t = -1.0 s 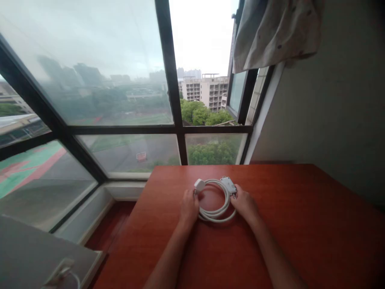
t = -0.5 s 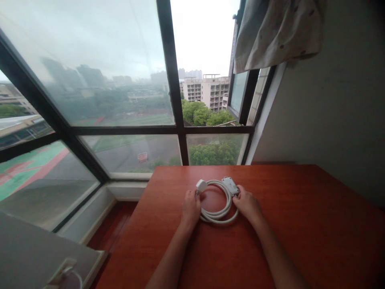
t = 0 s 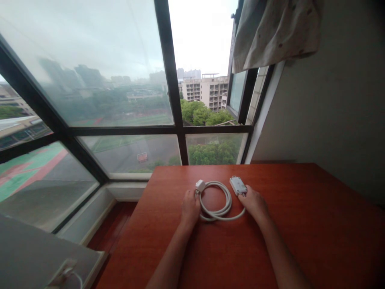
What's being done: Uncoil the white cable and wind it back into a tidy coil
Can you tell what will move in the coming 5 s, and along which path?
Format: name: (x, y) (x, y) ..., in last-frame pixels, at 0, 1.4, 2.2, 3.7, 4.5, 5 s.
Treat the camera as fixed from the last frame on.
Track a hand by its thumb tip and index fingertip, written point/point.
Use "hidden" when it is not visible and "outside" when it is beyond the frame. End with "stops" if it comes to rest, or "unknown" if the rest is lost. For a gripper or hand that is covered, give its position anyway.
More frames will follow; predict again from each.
white power strip cable: (217, 201) (207, 196) (210, 196) (212, 197) (210, 199) (207, 195)
left hand: (197, 194)/(199, 194) (165, 195)/(161, 194) (197, 197)/(193, 200) (194, 206)/(193, 207) (172, 193)/(168, 190) (89, 193)/(85, 197)
right hand: (240, 194)/(244, 189) (274, 182)/(276, 183) (244, 190)/(244, 190) (287, 185)/(289, 180) (308, 187)/(312, 185) unknown

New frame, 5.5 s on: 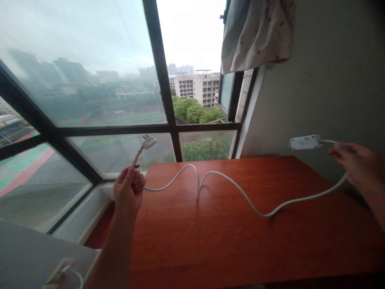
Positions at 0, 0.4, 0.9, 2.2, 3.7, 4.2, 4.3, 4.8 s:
white power strip cable: (220, 178) (226, 192) (228, 197) (226, 200) (228, 205) (226, 202) stops
left hand: (136, 169)/(139, 168) (211, 179)/(214, 174) (216, 183)/(224, 178) (202, 185)/(211, 178) (202, 212)/(217, 185) (200, 198)/(201, 185) (201, 199)/(203, 184) (196, 209)/(202, 194)

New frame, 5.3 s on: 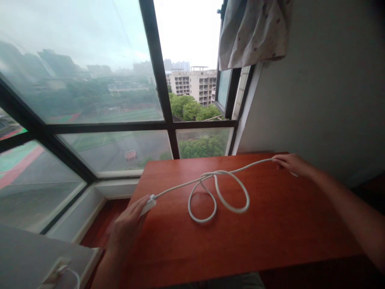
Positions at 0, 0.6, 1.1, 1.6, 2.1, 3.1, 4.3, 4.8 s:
white power strip cable: (217, 193) (211, 173) (216, 173) (216, 174) (218, 173) (213, 170) (211, 175) (208, 176)
left hand: (150, 210)/(152, 196) (144, 208)/(143, 198) (177, 207)/(175, 195) (209, 191)/(203, 175) (217, 174)/(215, 165) (218, 179)/(219, 175) (197, 179)/(200, 177) (193, 179)/(195, 182)

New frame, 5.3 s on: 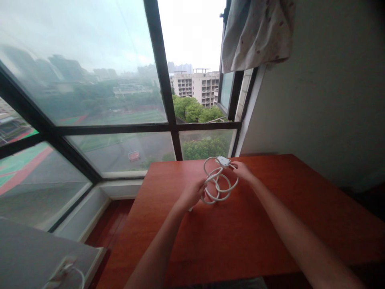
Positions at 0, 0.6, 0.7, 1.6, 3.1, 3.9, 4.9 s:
white power strip cable: (218, 181) (219, 182) (220, 182) (217, 181) (218, 193) (217, 186) (212, 196)
left hand: (208, 186)/(210, 187) (200, 178)/(201, 172) (204, 179)/(204, 173) (231, 199)/(229, 191) (205, 194)/(209, 192) (202, 192)/(207, 190) (191, 195)/(198, 190)

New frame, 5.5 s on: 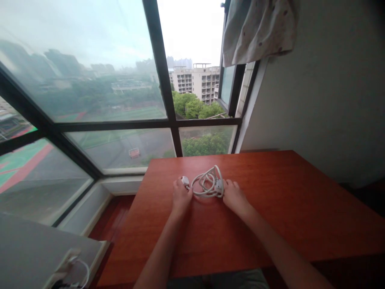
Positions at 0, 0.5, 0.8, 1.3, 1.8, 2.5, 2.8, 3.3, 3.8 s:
left hand: (190, 187)/(184, 178) (193, 183)/(196, 172) (192, 184)/(199, 176) (205, 182)/(208, 174) (203, 184)/(205, 174) (206, 179)/(207, 176) (206, 177)/(206, 176) (205, 171)/(205, 164) (206, 173)/(204, 169)
right hand: (226, 191)/(223, 186) (223, 191)/(216, 181) (217, 189)/(213, 179) (213, 188)/(208, 177) (213, 188)/(209, 179) (214, 187)/(209, 177) stops

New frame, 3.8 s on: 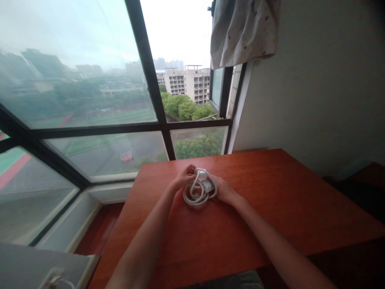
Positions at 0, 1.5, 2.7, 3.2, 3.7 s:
left hand: (199, 176)/(196, 172) (190, 181)/(190, 182) (194, 195)/(195, 193) (192, 206)/(200, 199) (193, 201)/(194, 190)
right hand: (207, 191)/(202, 178) (214, 167)/(214, 166) (208, 190)/(211, 191) (207, 193)/(208, 196) (216, 196)/(215, 196)

